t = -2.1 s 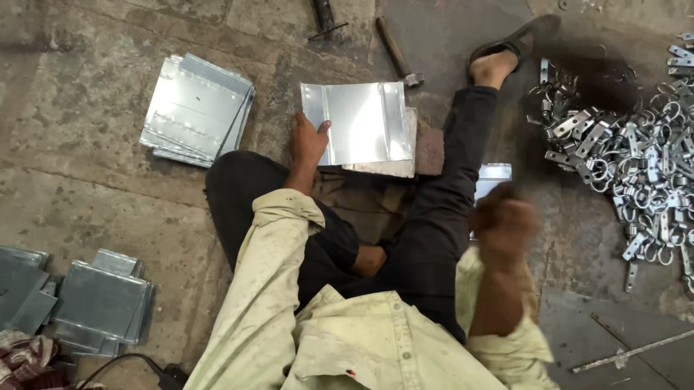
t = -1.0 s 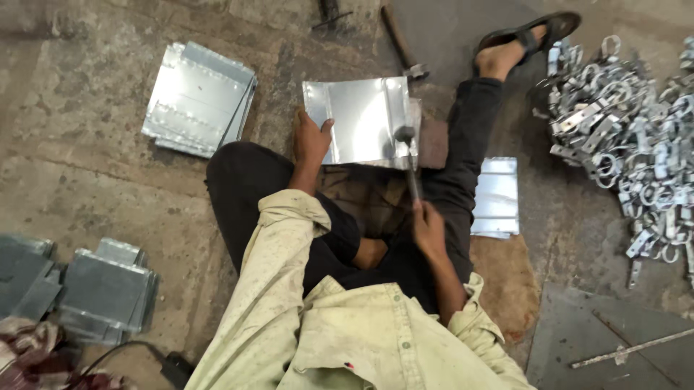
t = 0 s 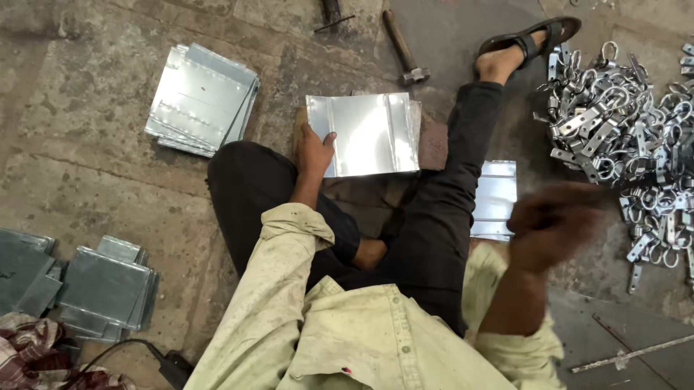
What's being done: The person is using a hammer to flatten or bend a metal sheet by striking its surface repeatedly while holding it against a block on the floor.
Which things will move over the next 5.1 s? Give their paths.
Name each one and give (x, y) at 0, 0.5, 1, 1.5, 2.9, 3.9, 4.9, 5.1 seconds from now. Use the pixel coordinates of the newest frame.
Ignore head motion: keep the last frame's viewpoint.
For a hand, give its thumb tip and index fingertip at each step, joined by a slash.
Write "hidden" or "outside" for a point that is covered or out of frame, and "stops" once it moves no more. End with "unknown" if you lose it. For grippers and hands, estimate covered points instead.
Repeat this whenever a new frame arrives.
hammer with dark metal handle: (629, 200) (460, 161) (412, 176) (617, 228) hidden (614, 107) (486, 139) (457, 129)
right hand: (568, 218)/(550, 203) (463, 195)/(452, 204) (431, 196)/(427, 200) (529, 204)/(507, 182) (480, 183)/(466, 175) (538, 177)/(524, 166) (447, 168)/(444, 163) (455, 163)/(448, 171)

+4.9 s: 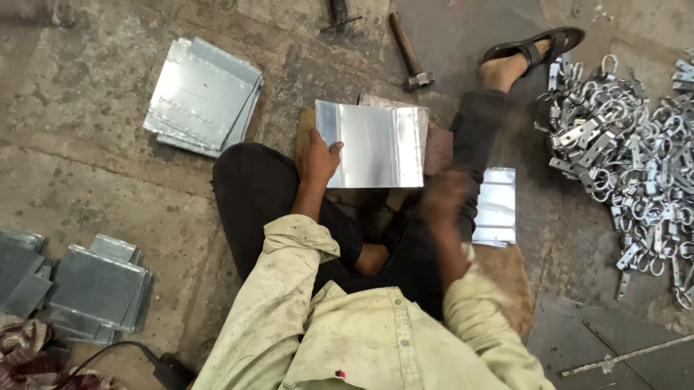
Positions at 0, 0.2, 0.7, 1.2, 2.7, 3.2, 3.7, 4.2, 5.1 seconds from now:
shiny metal sheet with folded edges: (369, 145) (370, 147) (369, 145) (372, 150) (382, 136) (382, 137) (379, 140) (375, 135) (367, 128)
hammer with dark metal handle: (483, 146) (454, 136) (437, 136) (597, 113) (451, 189) (451, 188) (451, 205) (435, 188) (507, 176)
left hand: (340, 146)/(313, 134) (340, 146)/(312, 130) (340, 146)/(317, 137) (343, 148)/(318, 137) (358, 156)/(373, 147) (384, 197)/(376, 158) (352, 180)/(360, 156) (347, 142)/(320, 134) (352, 126)/(305, 116)
right hand: (444, 173)/(441, 169) (452, 169)/(445, 176) (450, 168)/(448, 164) (503, 148)/(492, 141) (454, 197)/(439, 210) (447, 200)/(435, 214) (441, 216)/(432, 223) (421, 210)/(426, 207) (488, 225)/(472, 229)

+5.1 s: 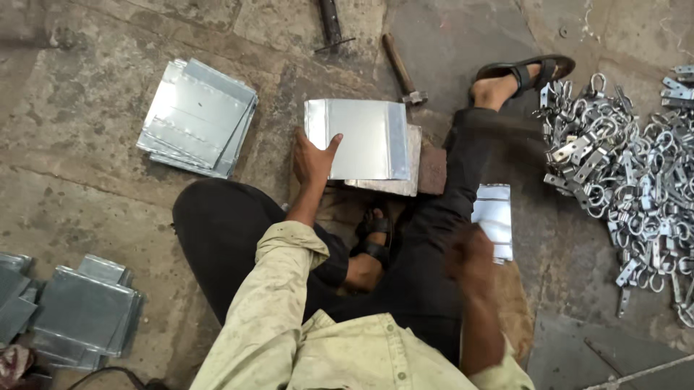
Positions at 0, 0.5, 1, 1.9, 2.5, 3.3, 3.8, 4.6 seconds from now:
shiny metal sheet with folded edges: (357, 139) (353, 137) (359, 144) (364, 152) (368, 155) stops
hammer with dark metal handle: (493, 184) (422, 198) (437, 213) (552, 185) (571, 170) (615, 210) (607, 133) (471, 157)
left hand: (342, 136)/(296, 126) (339, 137)/(294, 126) (342, 142)/(304, 139) (346, 147)/(309, 142) (349, 150)/(313, 148) (348, 151)/(313, 148) (346, 153)/(307, 147) (348, 155)/(313, 153)
right hand: (476, 233)/(460, 238) (426, 231)/(421, 239) (433, 246)/(434, 241) (506, 231)/(485, 237) (527, 225)/(503, 235) (543, 232)/(519, 212) (531, 212)/(524, 200) (444, 186)/(443, 184)

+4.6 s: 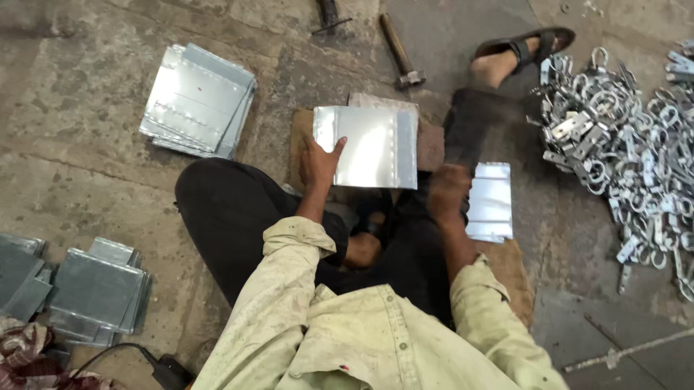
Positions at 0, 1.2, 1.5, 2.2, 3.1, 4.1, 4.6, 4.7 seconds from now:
shiny metal sheet with folded edges: (365, 146) (364, 136) (363, 134) (364, 123) (348, 112) (427, 65) (390, 102) (382, 108)
hammer with dark metal handle: (468, 141) (429, 136) (432, 135) (445, 137) (425, 173) (468, 201) (480, 198) (477, 197)
left hand: (347, 143)/(312, 142) (346, 122)/(304, 117) (342, 120)/(304, 118) (342, 113)/(304, 114) (327, 120)/(285, 122) (397, 94)/(379, 85) (362, 107)/(341, 102) (356, 111)/(337, 106)
right hand: (442, 171)/(441, 169) (432, 165)/(427, 179) (435, 163)/(432, 175) (432, 177)/(428, 183) (430, 195)/(420, 212) (464, 219)/(448, 230) (468, 214)/(462, 228) (464, 214)/(458, 227)

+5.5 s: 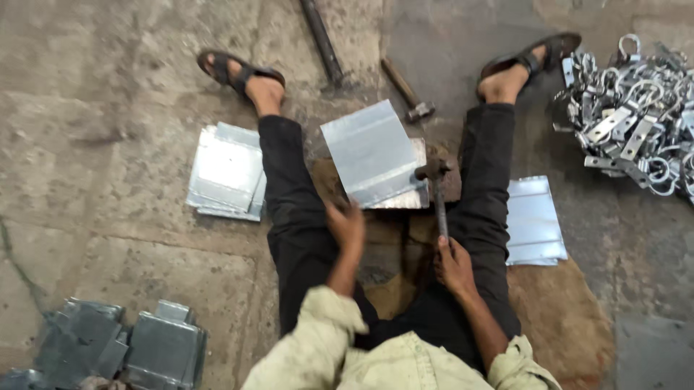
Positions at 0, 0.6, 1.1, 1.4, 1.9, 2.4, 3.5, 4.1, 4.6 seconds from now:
shiny metal sheet with folded edges: (372, 154) (377, 153) (376, 158) (372, 159) (372, 158) (367, 172) (371, 177) (369, 179) (366, 173)
hammer with dark metal handle: (439, 206) (423, 212) (616, 232) (442, 192) (439, 180) (435, 186) (466, 177) (437, 158) (417, 185)
left hand: (353, 198)/(332, 197) (362, 150)/(340, 148) (360, 156)/(340, 150) (355, 154)/(329, 150) (355, 156)/(328, 154) (363, 191)/(328, 196) (353, 185)/(329, 188) (348, 181)/(323, 183) (348, 179)/(324, 184)
right hand: (442, 238)/(439, 253) (424, 235)/(426, 240) (581, 245)/(542, 217) (448, 215)/(447, 221) (441, 208)/(446, 210) (439, 208)/(440, 213) (459, 212)/(456, 228) (445, 192)/(439, 210) (430, 207)/(431, 212)

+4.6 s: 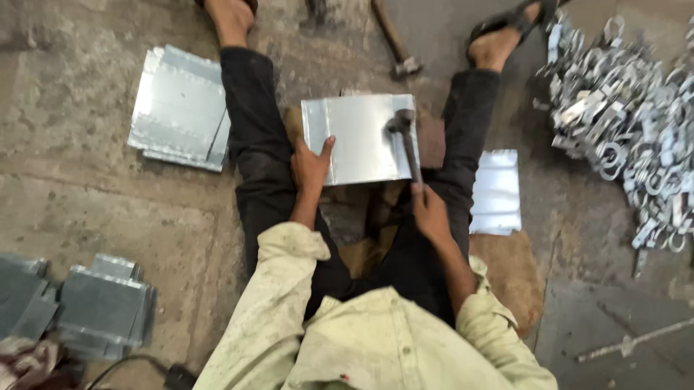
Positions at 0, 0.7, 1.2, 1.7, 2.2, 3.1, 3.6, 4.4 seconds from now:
shiny metal sheet with folded edges: (359, 139) (359, 144) (357, 134) (356, 136) (356, 142) (356, 128) (357, 123) (354, 122)
hammer with dark metal handle: (411, 159) (436, 154) (411, 162) (532, 207) (612, 233) (417, 182) (457, 189) (448, 179)
left hand: (336, 141)/(307, 143) (332, 137)/(306, 143) (331, 133)/(307, 139) (329, 137)/(307, 144) (333, 141)/(309, 143) (333, 131)/(307, 132) (330, 124)/(300, 115) (326, 123)/(291, 111)
right hand: (422, 183)/(420, 188) (441, 188)/(435, 198) (424, 191)/(424, 200) (466, 211)/(452, 203) (537, 243)/(514, 232) (426, 213)/(425, 218) (437, 219)/(438, 211) (449, 216)/(441, 224)

